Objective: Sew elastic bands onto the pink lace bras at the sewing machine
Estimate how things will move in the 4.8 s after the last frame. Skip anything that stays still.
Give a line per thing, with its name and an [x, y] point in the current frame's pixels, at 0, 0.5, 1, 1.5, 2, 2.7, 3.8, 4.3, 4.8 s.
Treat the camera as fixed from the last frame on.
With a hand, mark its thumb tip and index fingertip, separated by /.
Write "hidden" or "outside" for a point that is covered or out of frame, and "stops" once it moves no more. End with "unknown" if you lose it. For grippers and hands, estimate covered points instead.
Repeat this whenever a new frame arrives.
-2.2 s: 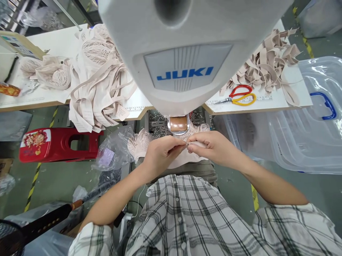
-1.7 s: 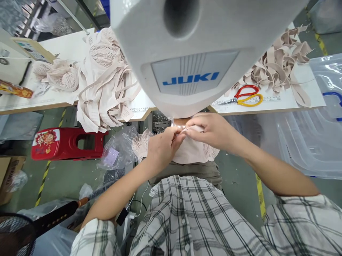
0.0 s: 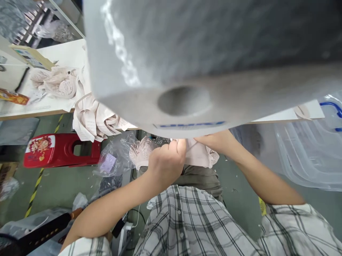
pink lace bra: [199, 153] [200, 152] [198, 152] [195, 152] [194, 175] [174, 163] [182, 165] [191, 164] [182, 167]
red and yellow scissors: [245, 110] [245, 110] [245, 110] [245, 110] [245, 110] [245, 110] [245, 110] [240, 108] [230, 164]
left hand: [176, 146]/[180, 142] [176, 146]/[182, 142] [174, 147]/[180, 141] [171, 147]/[177, 140] [177, 166]/[180, 171] [160, 155]/[160, 158] [168, 156]/[168, 164] [174, 157]/[171, 167] [167, 155]/[169, 162]
right hand: [192, 132]/[188, 131] [191, 130]/[183, 127] [191, 131]/[184, 126] [189, 132]/[183, 124] [188, 179]/[196, 183] [165, 156]/[166, 155] [173, 156]/[170, 153] [243, 110]/[235, 106] [229, 165]/[231, 155]

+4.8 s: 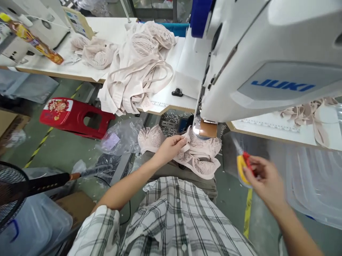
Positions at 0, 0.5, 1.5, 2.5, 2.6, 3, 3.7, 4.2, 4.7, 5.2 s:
pink lace bra: [199, 154] [200, 154] [200, 150] [199, 154] [202, 155] [221, 160] [216, 140] stops
red and yellow scissors: [243, 164] [203, 158] [201, 161] [263, 120] stops
left hand: [187, 139]/[186, 147] [189, 142]/[187, 151] [187, 140]/[186, 148] [180, 137]/[178, 140] [191, 144]/[184, 148] [218, 139]/[209, 154] [205, 129]/[203, 129] [207, 129]/[203, 129] [207, 129]/[204, 130] [204, 131]/[201, 128]
right hand: [242, 165]/[245, 157] [203, 162]/[203, 152] [199, 164]/[198, 153] [233, 134]/[230, 131] [212, 155]/[208, 145] [225, 135]/[225, 142] [215, 113]/[221, 114] [215, 112]/[218, 113] stops

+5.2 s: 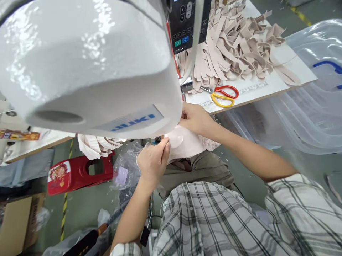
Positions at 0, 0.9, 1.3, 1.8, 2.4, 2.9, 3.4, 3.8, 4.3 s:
pink lace bra: [186, 142] [194, 140] [190, 149] [194, 155] [192, 160] [190, 182] [215, 176] [209, 179] [192, 171]
left hand: [168, 143]/[168, 139] [177, 144]/[177, 141] [168, 147]/[173, 144] [192, 168]/[186, 154] [183, 167]/[185, 163] [158, 181]/[167, 186] [226, 181]/[216, 184] [208, 170]/[202, 170] [187, 164]/[184, 170]
right hand: [171, 118]/[174, 118] [181, 114]/[183, 117] [182, 125]/[184, 129] [193, 164]/[193, 166] [197, 177]/[193, 178] [226, 159]/[220, 162] [215, 155]/[214, 154] [223, 76]/[222, 75] [206, 153]/[205, 148]

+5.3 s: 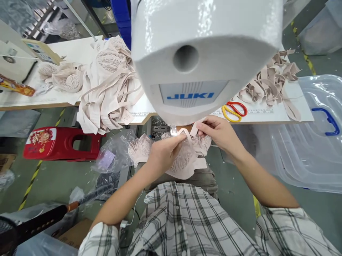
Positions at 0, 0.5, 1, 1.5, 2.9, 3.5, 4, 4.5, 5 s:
pink lace bra: [186, 156] [184, 155] [186, 153] [187, 152] [192, 143] [195, 144] [196, 144] [198, 143] [192, 141]
left hand: [180, 142]/[187, 138] [181, 140]/[185, 143] [184, 133]/[189, 133] [184, 131]/[188, 135] [176, 135]/[180, 137] [193, 144]/[189, 129] [190, 143]/[189, 129] [191, 143]/[190, 129] [178, 137]/[172, 125]
right hand: [195, 124]/[196, 127] [188, 116]/[188, 117] [185, 114]/[191, 116] [185, 114]/[194, 116] [187, 111]/[188, 111] [187, 111]/[190, 114] unknown

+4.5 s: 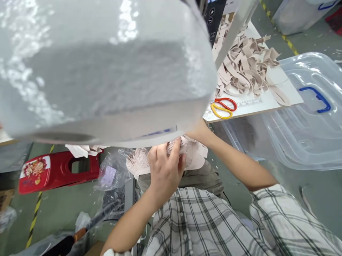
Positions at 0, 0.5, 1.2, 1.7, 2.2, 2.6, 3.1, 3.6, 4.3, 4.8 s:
pink lace bra: [190, 153] [183, 152] [182, 155] [185, 152] [203, 173] [201, 184] [195, 190] [184, 187] [166, 170] [172, 165]
pink elastic strap: hidden hidden hidden hidden [187, 161] [184, 165] [177, 166] [159, 173] [107, 168] [142, 187]
left hand: [183, 153]/[179, 139] [167, 150]/[160, 138] [178, 150]/[160, 141] [181, 149]/[159, 139] [182, 171]/[177, 166] [174, 155]/[196, 163] [166, 157]/[192, 161] [150, 159]/[165, 168] [56, 153]/[62, 162] [149, 160]/[154, 155]
right hand: [174, 119]/[173, 119] [183, 123]/[185, 123] [180, 147]/[186, 141] [179, 144]/[186, 137] [195, 160]/[192, 159] [189, 175]/[186, 173] [185, 178]/[182, 176] [184, 176]/[181, 170] [199, 157]/[204, 153] [175, 172]/[178, 171]

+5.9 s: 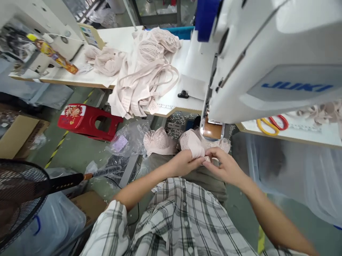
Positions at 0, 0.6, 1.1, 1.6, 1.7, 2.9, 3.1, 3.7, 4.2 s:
pink lace bra: [197, 145] [202, 145] [203, 147] [203, 144] [207, 145] [223, 148] [225, 146] [221, 153] [206, 133]
pink elastic strap: hidden [199, 169] [201, 169] [199, 165] [201, 164] [209, 167] [211, 168] [240, 169] hidden
left hand: [205, 159]/[198, 167] [208, 149]/[204, 152] [210, 158]/[208, 163] [209, 154]/[205, 158] [209, 153]/[205, 160] [225, 155]/[217, 160] [223, 154]/[213, 157] [185, 152]/[200, 134] [204, 148]/[214, 138]
right hand: [203, 162]/[203, 158] [212, 154]/[207, 154] [213, 158]/[214, 161] [211, 156]/[211, 158] [213, 155]/[212, 157] [224, 157]/[221, 159] [225, 157]/[223, 160] [237, 156]/[227, 157] [227, 133]/[239, 138]

